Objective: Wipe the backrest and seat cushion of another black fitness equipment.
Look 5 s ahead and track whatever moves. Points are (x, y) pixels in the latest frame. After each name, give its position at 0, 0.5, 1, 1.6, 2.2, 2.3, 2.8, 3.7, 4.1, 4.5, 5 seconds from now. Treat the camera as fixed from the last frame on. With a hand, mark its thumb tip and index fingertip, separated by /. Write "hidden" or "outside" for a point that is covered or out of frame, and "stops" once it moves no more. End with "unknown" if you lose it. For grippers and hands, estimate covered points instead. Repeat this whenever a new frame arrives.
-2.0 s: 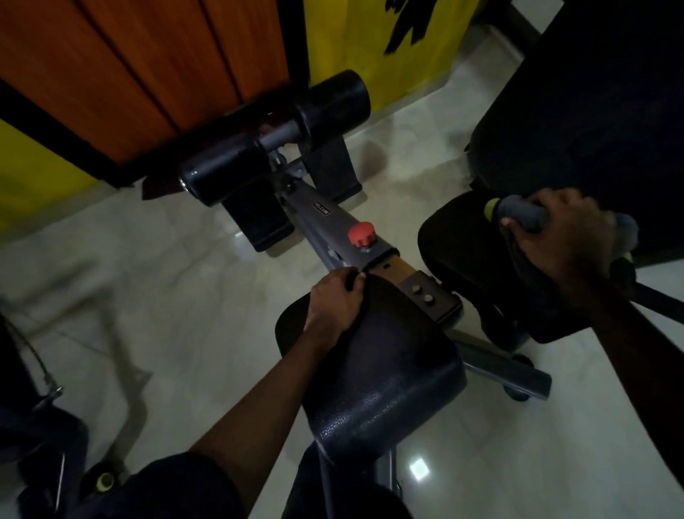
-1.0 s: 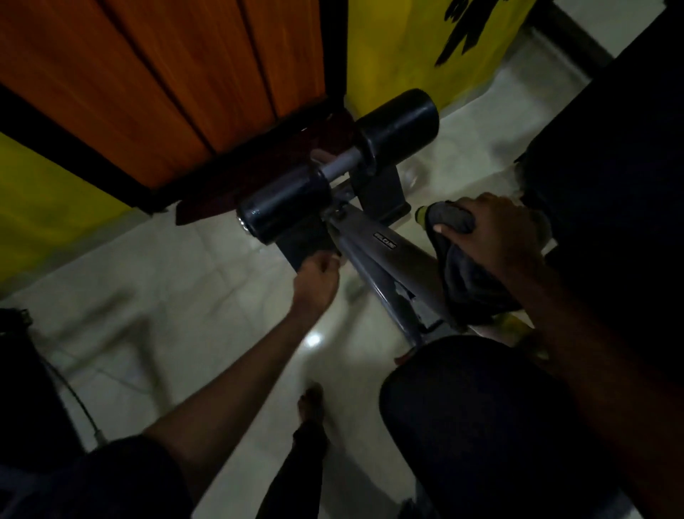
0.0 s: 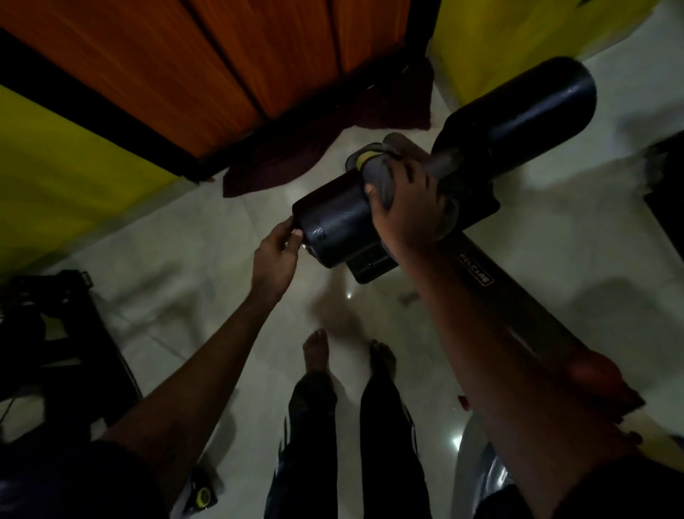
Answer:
grey and yellow cleaning cloth: (385, 187) (364, 205) (353, 200) (360, 188) (366, 189) (352, 189) (371, 191) (319, 210) (375, 194) (346, 214) (354, 219)
left hand: (298, 233)/(296, 217) (298, 225)/(295, 215) (297, 219)/(295, 200) (295, 215)/(303, 205) (300, 201)/(312, 208) (301, 199)/(313, 209) (299, 197)/(312, 199) (300, 198)/(320, 206) (300, 198)/(312, 197) (303, 193)/(313, 201) (311, 202)/(316, 199)
right hand: (373, 185)/(394, 162) (353, 195)/(369, 167) (352, 197)/(355, 172) (359, 205)/(362, 166) (363, 185)/(378, 158) (341, 203)/(356, 172) (363, 187)/(386, 161) (319, 230)/(328, 197) (371, 192)/(391, 166) (357, 222)/(369, 190) (347, 236)/(368, 211)

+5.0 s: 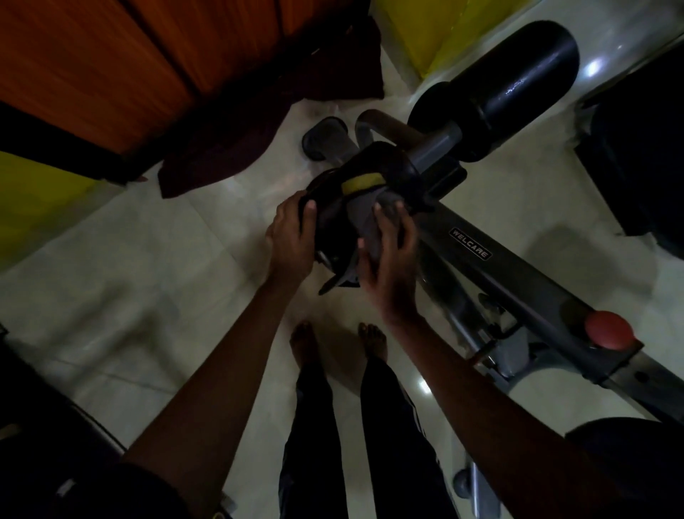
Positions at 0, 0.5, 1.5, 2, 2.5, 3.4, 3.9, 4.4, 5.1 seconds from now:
grey and yellow cleaning cloth: (366, 219) (393, 206) (394, 221) (465, 184) (523, 99) (530, 76) (539, 71) (549, 66) (535, 66)
left hand: (313, 206)/(312, 199) (317, 203)/(316, 188) (308, 190)/(314, 193) (333, 166)/(338, 150) (470, 96)/(449, 83) (468, 91)/(442, 83) unknown
right hand: (361, 239)/(379, 209) (386, 217)/(409, 193) (390, 228)/(417, 206) (473, 186)/(498, 166) (525, 111)/(548, 72) (531, 76)/(545, 42) unknown

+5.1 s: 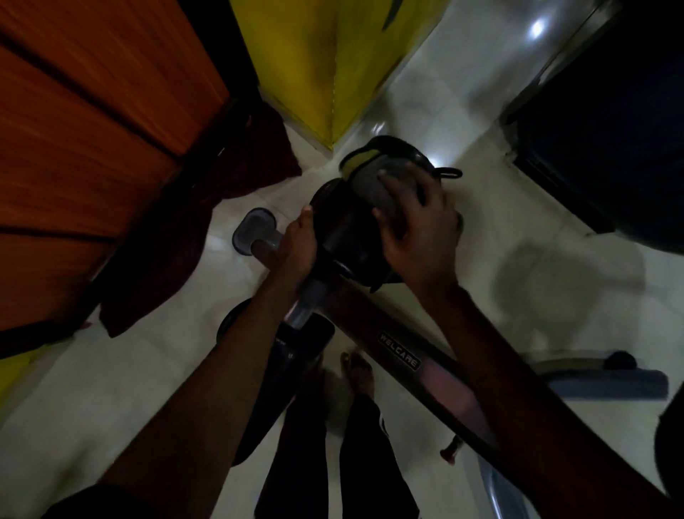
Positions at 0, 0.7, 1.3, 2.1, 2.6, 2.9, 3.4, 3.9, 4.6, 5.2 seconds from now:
grey and yellow cleaning cloth: (379, 198) (380, 215) (388, 205) (388, 227) (425, 209) (377, 224) (394, 204) (414, 199) (392, 240) (412, 253)
left hand: (308, 210)/(304, 218) (309, 206)/(314, 217) (321, 205)/(317, 199) (326, 201)/(323, 201) (342, 211)/(326, 199) (328, 195)/(327, 200) (324, 198)/(327, 188) (331, 201)/(328, 192) (318, 190)/(321, 198) (334, 190)/(330, 196)
right hand: (376, 215)/(380, 176) (374, 235)/(388, 197) (384, 215)/(406, 181) (382, 246)/(402, 214) (418, 211)/(448, 189) (372, 247)/(389, 208) (390, 213)/(414, 178) (412, 193)/(438, 156) (394, 237)/(417, 216) (425, 214)/(429, 219)

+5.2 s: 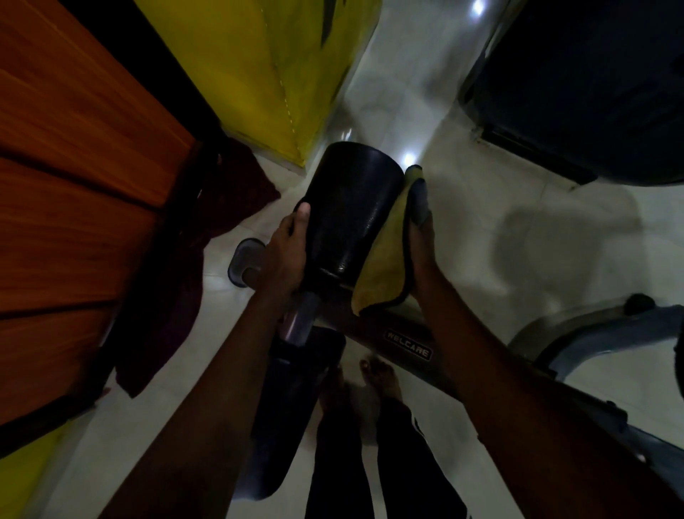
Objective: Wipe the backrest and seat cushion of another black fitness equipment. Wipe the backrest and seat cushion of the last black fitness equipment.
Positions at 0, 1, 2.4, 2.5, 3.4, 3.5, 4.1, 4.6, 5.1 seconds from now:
grey and yellow cleaning cloth: (395, 246) hidden hidden hidden hidden hidden hidden outside outside

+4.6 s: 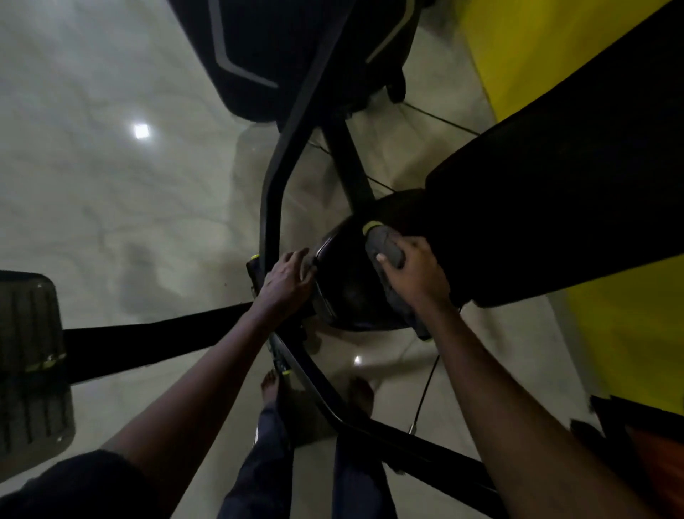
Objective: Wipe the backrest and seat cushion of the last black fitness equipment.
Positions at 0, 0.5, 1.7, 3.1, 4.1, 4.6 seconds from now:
grey and yellow cleaning cloth: (391, 268) (397, 236) (318, 269) (358, 270) (366, 215) (416, 229)
left hand: (315, 271)/(307, 253) (316, 277)/(309, 253) (253, 227)/(301, 255) (316, 243)/(325, 240) (334, 227)/(336, 223) (333, 226)/(334, 223)
right hand: (376, 258)/(389, 241) (388, 233)/(403, 207) (309, 277)/(309, 249) (349, 287)/(351, 252) (353, 218)/(353, 206) (397, 193)/(405, 185)

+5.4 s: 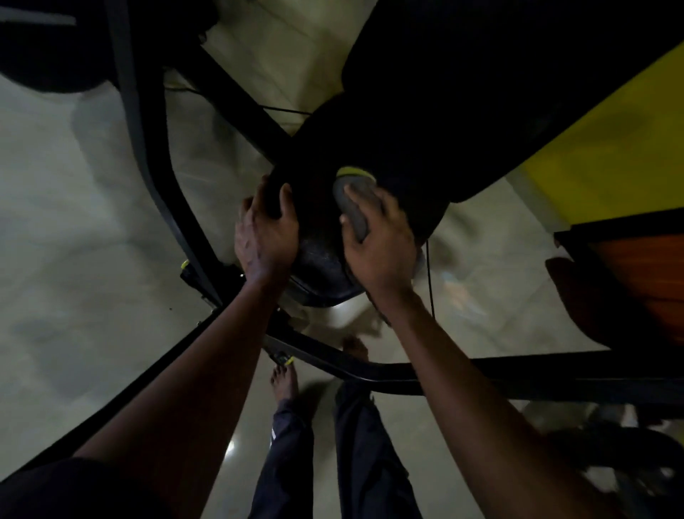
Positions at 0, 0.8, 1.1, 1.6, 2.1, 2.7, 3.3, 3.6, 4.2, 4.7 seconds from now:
grey and yellow cleaning cloth: (361, 214) (408, 259) (406, 264) (383, 285) (348, 302) (307, 317) (295, 301) (283, 284) (277, 271) (291, 259)
left hand: (286, 188)/(268, 174) (318, 196)/(304, 166) (322, 194)/(305, 164) (324, 196)/(305, 165) (320, 196)/(306, 167) (258, 214)/(269, 204) (254, 217)/(263, 213) (222, 201)/(247, 207) (181, 208)/(239, 210) (249, 248)/(257, 222)
right hand: (350, 218)/(355, 189) (441, 216)/(454, 206) (438, 225)/(445, 217) (425, 251)/(428, 247) (400, 274)/(407, 267) (353, 297)/(373, 294) (284, 311)/(276, 282) (277, 300)/(261, 263) (260, 237)/(253, 209) (262, 217)/(251, 201)

